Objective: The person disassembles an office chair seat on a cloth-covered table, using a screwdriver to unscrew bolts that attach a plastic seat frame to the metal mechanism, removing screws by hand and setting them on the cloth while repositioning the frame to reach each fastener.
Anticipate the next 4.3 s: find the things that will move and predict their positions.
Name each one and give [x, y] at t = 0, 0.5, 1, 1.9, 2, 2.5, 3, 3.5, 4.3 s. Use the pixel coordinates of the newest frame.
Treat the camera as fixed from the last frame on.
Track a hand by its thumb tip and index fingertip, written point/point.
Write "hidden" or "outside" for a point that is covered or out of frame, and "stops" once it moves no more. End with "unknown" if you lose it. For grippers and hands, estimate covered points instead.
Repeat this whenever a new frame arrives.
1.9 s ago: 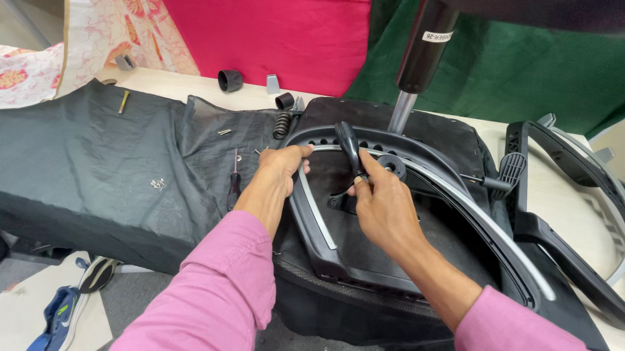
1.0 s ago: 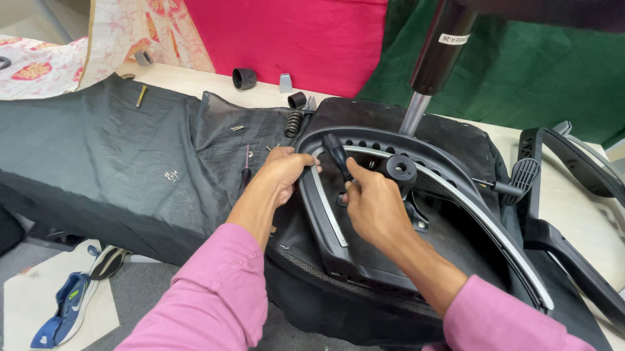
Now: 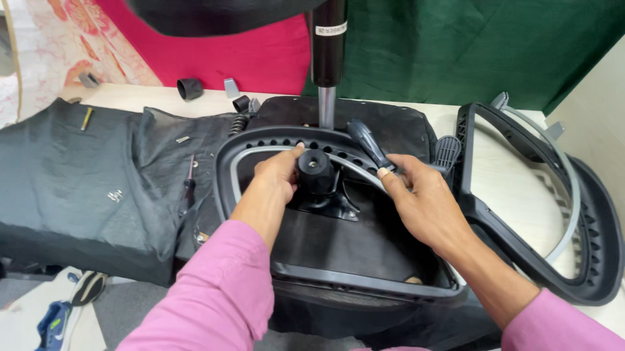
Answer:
black plastic armrest frame with holes: [330, 139] [326, 140] [320, 139] [338, 141] [338, 141] [342, 144] [343, 142] [350, 145] [359, 144]
curved silver trim strip: [342, 162] [340, 163] [335, 159] [348, 163] [348, 163] [350, 165] [352, 164] [357, 168] [364, 167]
large black-handled screwdriver: [378, 156] [377, 152] [337, 129] [409, 174] [421, 178] [428, 193] [448, 212] [474, 238] [487, 220]
left hand: [303, 143]/[300, 153] [311, 148]/[305, 155] [280, 144]/[298, 151] [353, 196]/[364, 204] [353, 187]/[369, 190] [364, 168]/[369, 175] [376, 179]/[374, 178] [403, 197]/[397, 203] [422, 213]/[418, 210]
right hand: [381, 172]/[385, 158] [386, 174]/[382, 145] [361, 146]/[345, 125] [432, 189]/[436, 182] [441, 191]/[444, 185] [441, 205]/[461, 218] [463, 228]/[487, 241] [494, 260]/[520, 270] [507, 235]/[522, 261]

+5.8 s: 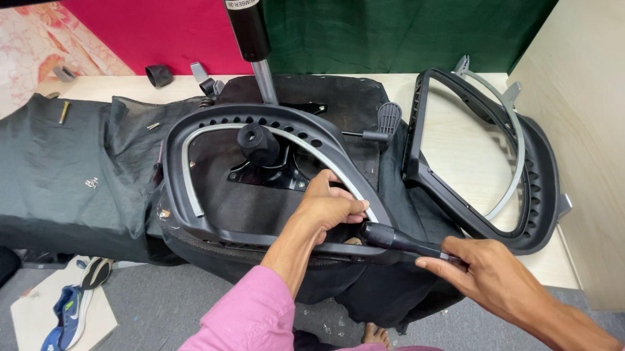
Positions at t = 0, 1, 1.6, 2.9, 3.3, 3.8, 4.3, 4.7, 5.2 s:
black plastic armrest frame with holes: [281, 117] [281, 119] [288, 110] [285, 114] [276, 116] [280, 115] [261, 121] [269, 115] [277, 113]
curved silver trim strip: [291, 138] [291, 140] [299, 131] [294, 136] [285, 136] [289, 135] [272, 141] [282, 136] [288, 133]
large black-handled screwdriver: [414, 246] [421, 217] [444, 201] [372, 184] [393, 206] [278, 214] [232, 215] [375, 177] [371, 153]
left hand: [365, 205]/[349, 185] [349, 183]/[345, 184] [318, 157]/[323, 169] [322, 167]/[330, 158] [243, 163]/[243, 163] [195, 191]/[198, 190] [188, 191]/[195, 189] [183, 167]/[196, 179] [179, 160]/[200, 170]
right hand: [420, 265]/[447, 263] [437, 230]/[449, 263] [428, 215]/[452, 249] [386, 195]/[412, 213] [407, 212]/[429, 245] [296, 223]/[327, 241] [237, 227]/[268, 244] [352, 187]/[385, 228] [352, 180]/[379, 202]

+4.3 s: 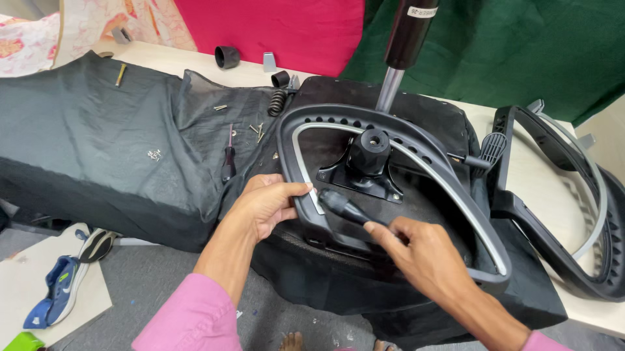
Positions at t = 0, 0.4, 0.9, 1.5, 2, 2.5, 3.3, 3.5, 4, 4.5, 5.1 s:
black plastic armrest frame with holes: [393, 126] [398, 122] [394, 120] [366, 111] [229, 136] [184, 121] [295, 101] [325, 94] [405, 100] [412, 112] [416, 110]
curved silver trim strip: [398, 147] [405, 143] [400, 141] [379, 135] [238, 155] hidden hidden hidden hidden hidden hidden
large black-handled screwdriver: [357, 215] [516, 196] [485, 171] [500, 148] [319, 100] [261, 203] [365, 230] [431, 243] [527, 228] [538, 203] [536, 184]
left hand: [307, 185]/[308, 184] [305, 160]/[309, 174] [298, 153]/[308, 166] [246, 181]/[257, 192] [175, 262]/[185, 276] [186, 250]/[188, 258] [254, 222]/[275, 242] [204, 174]/[234, 177] [261, 143]/[276, 163] [205, 136]/[240, 156] [263, 164]/[248, 167]
right hand: [370, 228]/[392, 249] [493, 202]/[514, 246] [462, 195]/[485, 220] [493, 157]/[464, 194] [329, 115]/[318, 157] [219, 217]/[251, 226] [342, 189]/[327, 207] [407, 194]/[383, 210] [501, 179]/[481, 192] [505, 166]/[491, 179] [508, 152]/[488, 174]

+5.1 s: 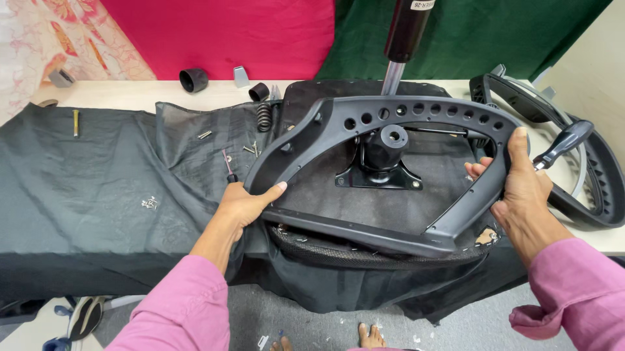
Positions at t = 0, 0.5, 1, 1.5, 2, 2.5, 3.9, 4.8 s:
black plastic armrest frame with holes: [426, 105] [412, 108] [404, 105] [372, 106] [315, 102] [284, 112] [402, 105] [396, 103]
large black-handled screwdriver: [553, 153] [547, 165] [553, 157] [507, 137] [523, 130] [424, 146] [546, 187] [545, 192]
left hand: [284, 187]/[261, 193] [276, 180]/[273, 197] [264, 173]/[251, 202] [251, 195]/[243, 220] [241, 194]/[244, 209] [233, 203]/[234, 219] [284, 160]/[277, 167] [277, 159]/[270, 176]
right hand: [523, 130]/[502, 153] [525, 136]/[495, 160] [512, 133]/[494, 155] [468, 125]/[461, 140] [498, 134]/[488, 175] [404, 165]/[411, 195] [507, 184]/[503, 204] [515, 165]/[509, 197]

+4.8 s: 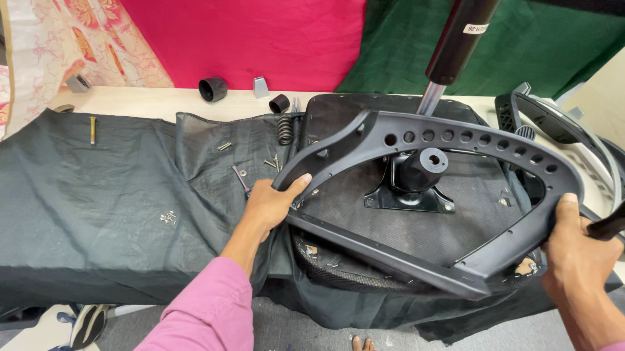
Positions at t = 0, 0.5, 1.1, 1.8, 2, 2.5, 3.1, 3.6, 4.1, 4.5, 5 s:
black plastic armrest frame with holes: [454, 132] [427, 131] [431, 199] [442, 205] [437, 207] [440, 209] [449, 209] stops
large black-handled screwdriver: [603, 228] [590, 239] [576, 311] [558, 283] [472, 237] [353, 202] [292, 198] [304, 212] [335, 213] [326, 175] [364, 174]
small silver screw: hidden hidden hidden hidden hidden hidden hidden [179, 209] [226, 211] [262, 212] [277, 210]
left hand: [308, 179]/[298, 194] [256, 181]/[245, 197] [271, 214]/[253, 227] [279, 188]/[276, 218] [261, 192]/[279, 225] [249, 205]/[261, 227] [181, 217]/[176, 217] [184, 215]/[178, 214] [223, 215]/[228, 214] [256, 212]/[263, 214] [269, 216]/[275, 208]
right hand: [567, 195]/[559, 230] [532, 209]/[543, 258] [520, 287]/[531, 332] [525, 280]/[543, 311] [455, 250]/[473, 249] [333, 215]/[343, 217] [268, 195]/[295, 187] [283, 206]/[319, 196] [318, 201]/[350, 197] [309, 160]/[321, 158] [350, 158]/[358, 157]

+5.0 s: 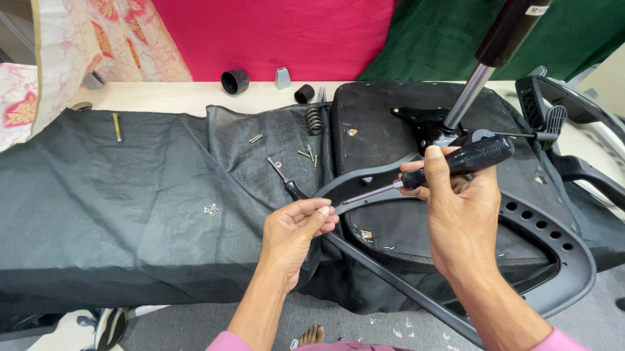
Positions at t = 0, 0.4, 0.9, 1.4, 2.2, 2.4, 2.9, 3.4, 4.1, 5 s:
black plastic armrest frame with holes: [519, 206] [519, 206] [519, 206] [500, 202] [489, 196] [486, 194] [485, 196] stops
large black-handled screwdriver: [444, 168] [434, 165] [433, 174] [381, 198] [361, 213] [361, 212] [353, 209] [350, 209] [325, 193] hidden
small silver screw: [332, 205] [339, 204] [339, 208] [320, 212] [319, 221] [315, 213] [311, 214] [309, 214] hidden hidden
left hand: [327, 210]/[329, 203] [334, 206]/[340, 200] [332, 211]/[332, 197] [301, 197]/[318, 216] [319, 220]/[327, 219] [317, 205]/[326, 214] [315, 205]/[324, 216] [316, 205]/[325, 215] [316, 202]/[327, 219] [316, 196]/[323, 211]
right hand: [432, 152]/[434, 151] [420, 151]/[425, 151] [419, 158]/[424, 158] [367, 204]/[385, 186] [346, 223]/[364, 202] [344, 220]/[362, 199] [335, 218]/[353, 197] [332, 218]/[350, 196] [326, 217]/[320, 150] [296, 194]/[290, 171]

